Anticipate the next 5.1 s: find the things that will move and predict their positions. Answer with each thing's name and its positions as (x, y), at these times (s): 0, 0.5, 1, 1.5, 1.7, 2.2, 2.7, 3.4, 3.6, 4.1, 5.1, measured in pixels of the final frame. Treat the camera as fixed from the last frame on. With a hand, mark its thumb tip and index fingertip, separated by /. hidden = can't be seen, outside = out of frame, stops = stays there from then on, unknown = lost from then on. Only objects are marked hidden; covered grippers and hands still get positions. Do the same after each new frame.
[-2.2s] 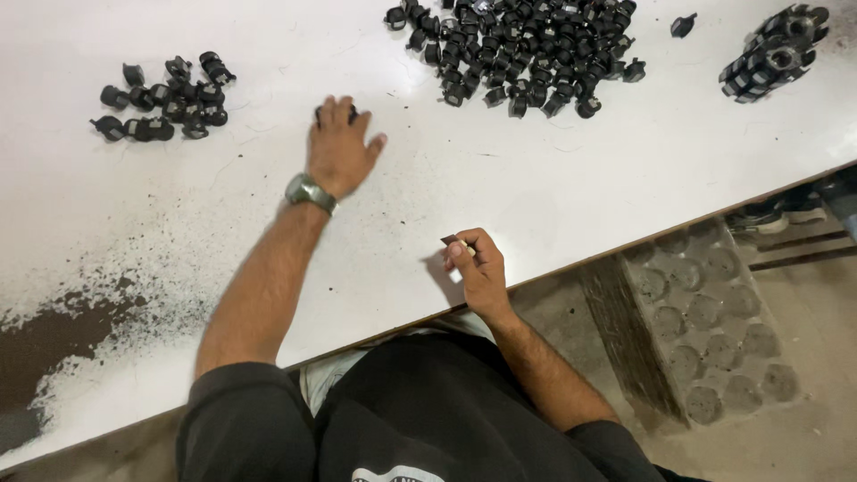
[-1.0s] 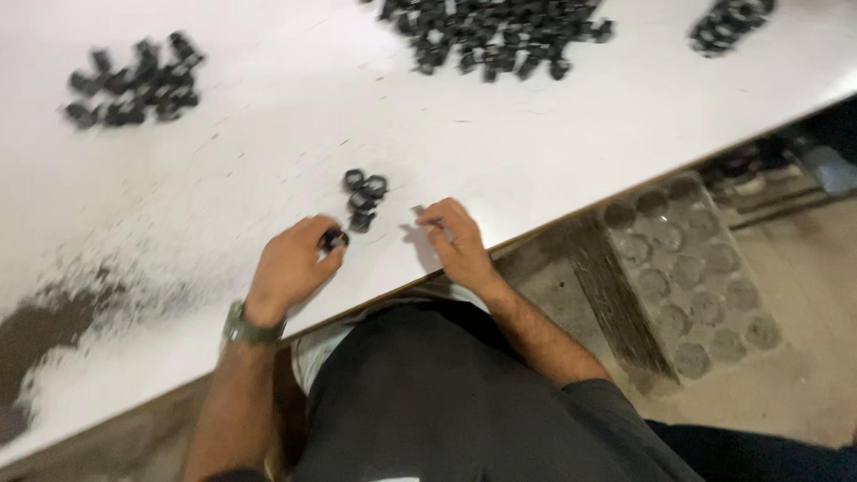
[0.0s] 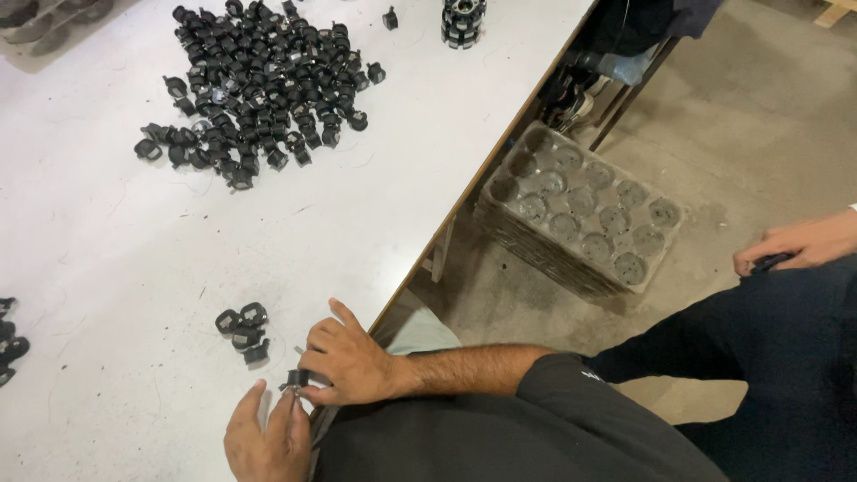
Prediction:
small blade with taped handle: (301, 347) (309, 341) (327, 347) (342, 380) (339, 380) (338, 381) (342, 385) (304, 345) (307, 347) (305, 349) (342, 364)
black plastic coil bobbin: (296, 379) (295, 385) (304, 373) (309, 372) (306, 372) (306, 372) (306, 373) (304, 371) (304, 373) (306, 378) (312, 351)
left hand: (293, 401)/(286, 390) (296, 410)/(274, 403) (307, 395)/(287, 389) (309, 393)/(297, 388) (308, 392)/(300, 390) (305, 391)/(297, 387) (306, 394)/(298, 387) (294, 388)/(285, 383) (294, 398)/(285, 393) (292, 397)/(287, 397) (294, 383)/(285, 380)
right hand: (304, 394)/(310, 369) (318, 363)/(313, 355) (334, 355)/(328, 338) (332, 379)/(320, 373) (330, 380)/(319, 375) (331, 381)/(322, 377) (333, 379)/(320, 383) (314, 380)/(301, 360) (316, 382)/(306, 361) (319, 386)/(307, 366) (335, 358)/(323, 357)

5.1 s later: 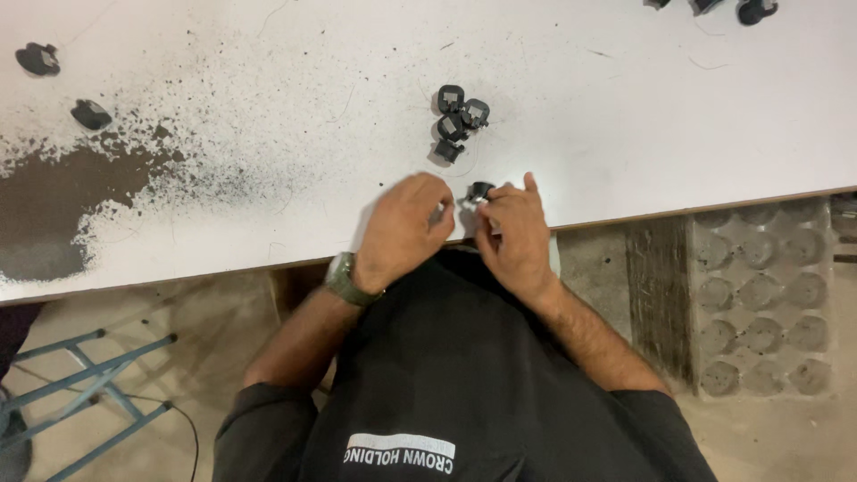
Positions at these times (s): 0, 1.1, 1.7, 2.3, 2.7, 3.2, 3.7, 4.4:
small blade with taped handle: (490, 229) (482, 188) (493, 180) (479, 190) (475, 245) (470, 244) (472, 249) hidden
black plastic coil bobbin: (479, 193) (555, 130) stops
black plastic coil bobbin: (449, 150) (457, 204) (453, 203) (450, 210) (447, 210) (450, 210) stops
left hand: (445, 204)/(444, 195) (438, 219)/(434, 205) (441, 221)/(438, 206) (438, 226)/(436, 214) (435, 228)/(434, 218) (440, 228)/(439, 222) (435, 225)/(435, 216) (433, 221)/(430, 199)
right hand: (486, 216)/(486, 208) (462, 220)/(472, 200) (457, 231)/(474, 194) (447, 226)/(459, 201) (470, 242)/(473, 230) (460, 237)/(460, 227) (461, 236)/(461, 231) (475, 228)/(466, 219)

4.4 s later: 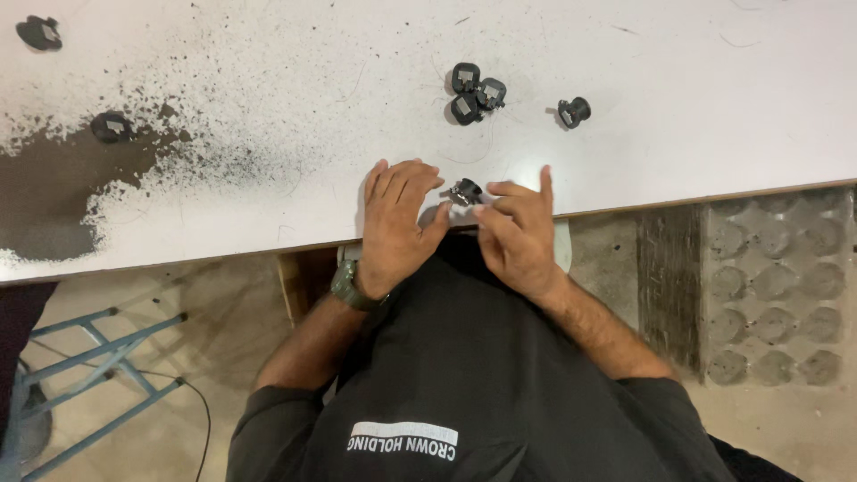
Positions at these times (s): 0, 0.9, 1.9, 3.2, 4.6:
small blade with taped handle: hidden (485, 169) (483, 171) (478, 173) (485, 234)
left hand: (444, 205)/(442, 182) (448, 202)/(450, 183) (441, 204)/(442, 198) (442, 196)/(440, 188) (458, 213)/(454, 205)
right hand: (487, 214)/(478, 204) (461, 208)/(476, 184) (459, 211)/(477, 190) (461, 215)/(474, 189) (479, 220)/(478, 214)

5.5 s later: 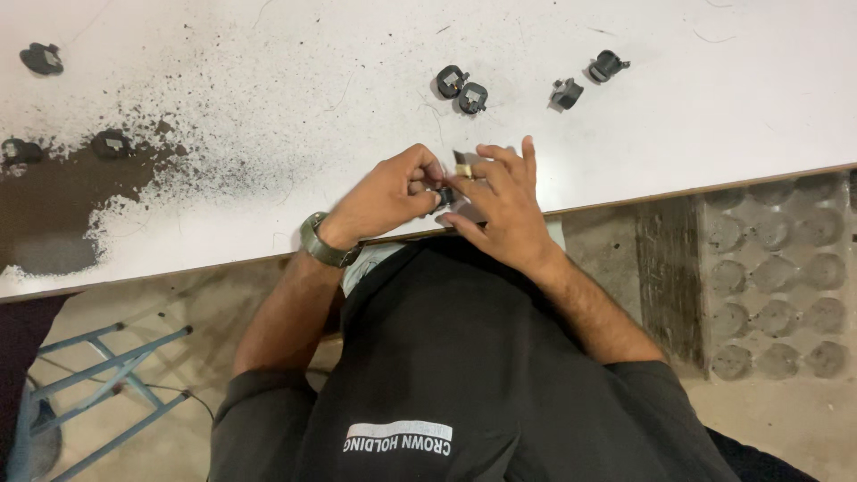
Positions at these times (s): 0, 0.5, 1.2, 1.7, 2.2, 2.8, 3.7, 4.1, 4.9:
small blade with taped handle: (462, 165) (489, 180) (477, 170) (499, 175) (486, 227) (479, 229) stops
left hand: (437, 195)/(443, 177) (455, 208)/(465, 177) (446, 208)/(467, 188) (441, 256)/(432, 225) (445, 209)/(443, 197) (444, 215)/(443, 210) (442, 217)/(443, 211) (443, 207)/(442, 200) (440, 212)/(441, 204)
right hand: (453, 216)/(458, 180) (475, 214)/(480, 197) (465, 209)/(472, 183) (478, 212)/(485, 190) (473, 219)/(475, 210) (467, 219)/(470, 212) stops

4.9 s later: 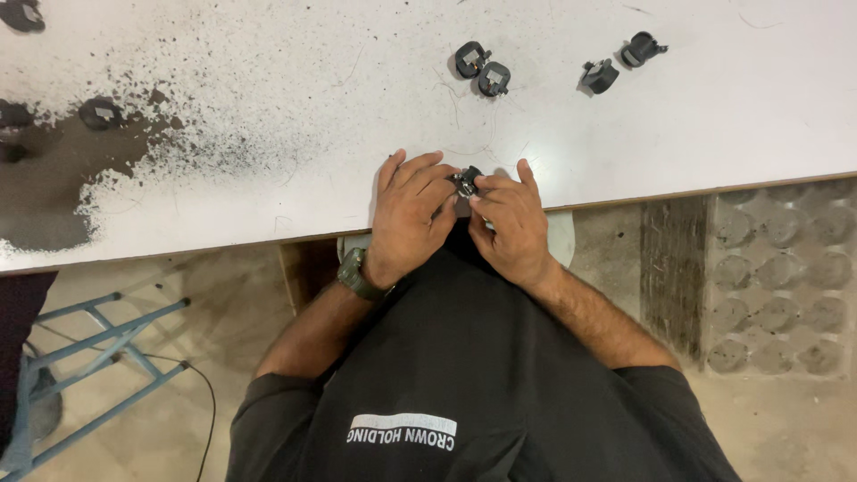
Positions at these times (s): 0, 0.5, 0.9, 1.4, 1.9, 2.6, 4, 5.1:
small blade with taped handle: (486, 222) (496, 161) (494, 164) (488, 166) (480, 194) (473, 208) (474, 213) (500, 151)
black plastic coil bobbin: (467, 181) (470, 177) (468, 182) (465, 187) (462, 183) (462, 177) (457, 173) (637, 93)
black plastic coil bobbin: (494, 79) (494, 79) (494, 79) (494, 79) (494, 79) (494, 79) (494, 79) (472, 176)
left hand: (451, 200)/(453, 192) (450, 188)/(448, 169) (442, 197)/(443, 186) (441, 190)/(436, 185) (441, 190)/(432, 189) (444, 187)/(438, 183) (436, 187)/(434, 180) (484, 193)/(467, 165)
right hand: (478, 205)/(476, 203) (472, 196)/(482, 169) (470, 201)/(481, 177) (468, 205)/(478, 179) (472, 209)/(471, 196) (470, 210)/(473, 201) (464, 199)/(462, 192) (480, 198)/(490, 164)

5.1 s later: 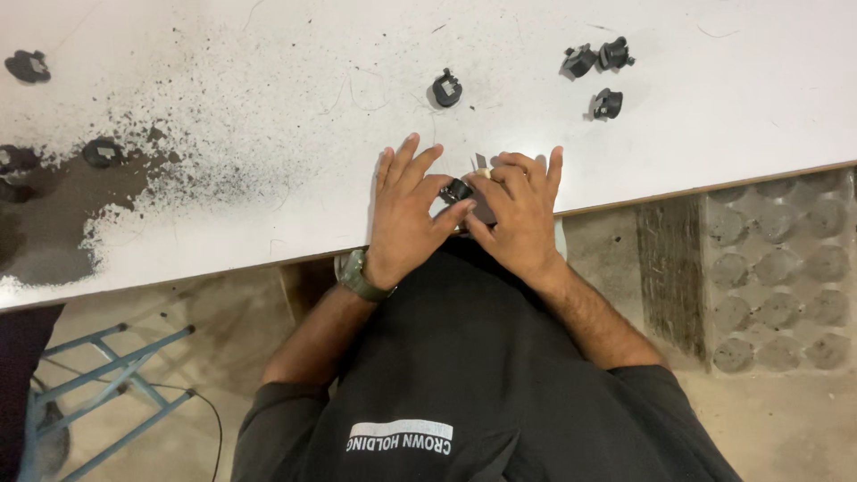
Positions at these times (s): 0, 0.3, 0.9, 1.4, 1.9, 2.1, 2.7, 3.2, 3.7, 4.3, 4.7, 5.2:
small blade with taped handle: (482, 166) (479, 172) (494, 201) (481, 229) (478, 229) (478, 235) (471, 225) (475, 165) (475, 166) (472, 170) (471, 172) (474, 232)
left hand: (469, 207)/(451, 181) (439, 201)/(451, 173) (445, 211)/(444, 201) (445, 213)/(445, 206) (441, 208)/(441, 199) (439, 209)/(440, 201) (434, 204)/(432, 192) (441, 186)/(441, 182) (431, 199)/(424, 185) (437, 209)/(438, 202) (432, 200)/(427, 196) (444, 208)/(438, 203)
right hand: (467, 212)/(473, 179) (462, 212)/(472, 186) (483, 216)/(486, 206) (469, 219)/(470, 210) (466, 218)/(468, 211) (467, 222)/(469, 217) (466, 216)/(460, 210) (457, 207)/(463, 178) (457, 207)/(464, 184) (454, 211)/(463, 187) (456, 213)/(461, 187) (466, 225)/(468, 217)

